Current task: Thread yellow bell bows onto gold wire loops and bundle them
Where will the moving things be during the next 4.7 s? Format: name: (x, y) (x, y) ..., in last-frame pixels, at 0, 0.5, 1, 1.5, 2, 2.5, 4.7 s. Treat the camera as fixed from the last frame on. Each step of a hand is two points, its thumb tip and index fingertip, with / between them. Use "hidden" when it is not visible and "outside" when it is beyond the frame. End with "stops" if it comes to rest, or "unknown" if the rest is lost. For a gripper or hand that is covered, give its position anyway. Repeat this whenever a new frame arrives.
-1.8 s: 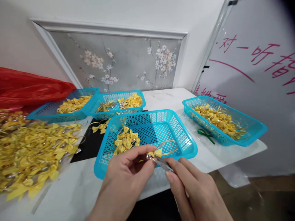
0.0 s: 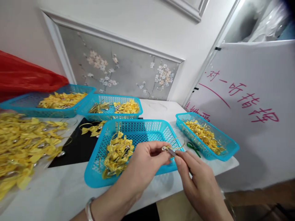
metal thread snips: (173, 153) (167, 154) (175, 141) (188, 130) (169, 135) (103, 92) (165, 126)
yellow ribbon bow: (169, 149) (163, 151) (159, 151) (148, 151) (140, 163) (119, 152) (153, 128)
gold wire loop: (178, 144) (174, 145) (167, 148) (177, 135) (165, 140) hidden hidden
small silver bell: (164, 149) (158, 150) (155, 151) (143, 151) hidden hidden hidden
left hand: (175, 154)/(181, 150) (169, 155)/(176, 149) (164, 154)/(166, 148) (152, 153)/(152, 149) (141, 158)/(146, 155) (120, 155)/(121, 142) (115, 101)/(116, 97)
right hand: (177, 159)/(170, 156) (172, 161)/(164, 158) (168, 142)/(168, 143) (181, 132)/(189, 144) (164, 138)/(161, 140) (111, 99)/(102, 93) (156, 129)/(160, 143)

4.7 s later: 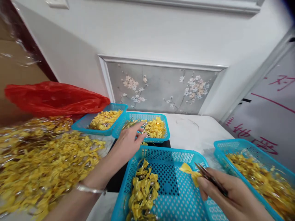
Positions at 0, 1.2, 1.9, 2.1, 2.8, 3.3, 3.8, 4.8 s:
metal thread snips: (211, 179) (149, 209) (235, 204) (236, 208) outside stops
yellow ribbon bow: (191, 173) outside (180, 185) (183, 184) (164, 192) (158, 189) (153, 188) (153, 187)
left hand: (147, 131)/(148, 123) outside (179, 188)/(176, 191) (182, 188)/(180, 196) (160, 188)/(154, 203) (152, 179)/(148, 197) (148, 174)/(152, 189) (153, 187)/(148, 204)
right hand: (197, 181)/(203, 201) (120, 215)/outside (238, 212)/(232, 197) (227, 206)/(221, 190) (166, 199)/outside (155, 205)/(155, 218) (155, 185)/(158, 200) (152, 168)/(154, 187)

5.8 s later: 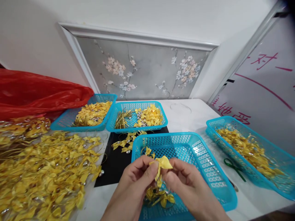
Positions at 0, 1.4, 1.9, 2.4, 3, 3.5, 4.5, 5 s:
yellow ribbon bow: (160, 166) (167, 178) (159, 176) (153, 170) (154, 175) (152, 177) hidden hidden
left hand: (161, 162)/(162, 176) (163, 166)/(165, 181) (155, 164)/(158, 176) (153, 167)/(154, 178) (151, 168)/(151, 179) (162, 183)/(156, 178) (125, 177)/(127, 167) unknown
right hand: (161, 171)/(163, 182) (163, 188)/(170, 204) (164, 165)/(172, 186) (157, 175)/(162, 186) (154, 190)/(154, 203) (156, 172)/(164, 188) (164, 123)/(165, 128) (147, 152)/(149, 150)

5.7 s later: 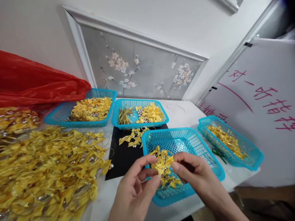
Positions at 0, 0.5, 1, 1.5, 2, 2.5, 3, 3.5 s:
yellow bow with bell and loop: (164, 166) (189, 175) (205, 167) (196, 176) (181, 168) (185, 179) (181, 168) (185, 168)
left hand: (161, 173)/(157, 161) (190, 171)/(187, 172) (202, 163)/(196, 168) (194, 170)/(196, 173) (183, 171)/(175, 161) (185, 178)/(180, 170) (180, 163)/(178, 165) (178, 162)/(178, 162)
right hand: (171, 164)/(174, 174) (201, 163)/(190, 158) (223, 164)/(219, 166) (199, 181)/(194, 180) (186, 179)/(187, 181) (194, 174)/(192, 182) (189, 178)/(193, 174) (193, 163)/(193, 178)

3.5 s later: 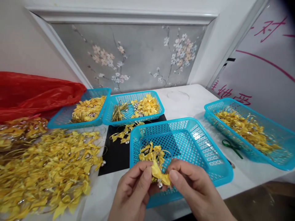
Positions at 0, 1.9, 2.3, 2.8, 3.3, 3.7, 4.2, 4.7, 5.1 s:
yellow bow with bell and loop: hidden hidden hidden (159, 153) (163, 178) (156, 161) (160, 164) (157, 168) (157, 169)
left hand: (151, 168)/(155, 166) (122, 161)/(122, 154) (118, 165)/(124, 158) (137, 168)/(143, 163) (154, 171)/(162, 179) (159, 163)/(157, 158) (163, 169)/(162, 165) (164, 175)/(159, 168) (161, 175)/(151, 169)
right hand: (170, 170)/(169, 187) (257, 109)/(259, 103) (162, 155)/(148, 155) (173, 145)/(169, 153) (170, 147)/(167, 164) (168, 156)/(165, 155) (167, 164)/(164, 163) (164, 155)/(159, 154) (160, 174)/(158, 175)

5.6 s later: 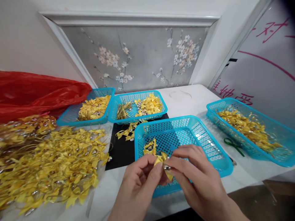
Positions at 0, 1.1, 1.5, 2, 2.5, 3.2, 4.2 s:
yellow bow with bell and loop: (165, 165) (168, 168) (170, 171) (171, 176) (174, 175) (174, 177) (169, 173)
left hand: (165, 163)/(168, 174) (160, 168)/(162, 165) (166, 172)/(166, 172) (163, 175)/(168, 180) (164, 175)/(170, 177) (167, 179)/(171, 189) (167, 173)/(162, 171)
right hand: (173, 166)/(164, 167) (173, 165)/(173, 172) (174, 168)/(175, 175) (176, 174)/(178, 180) (179, 170)/(179, 177) (178, 173)/(179, 180) (179, 171)/(175, 169)

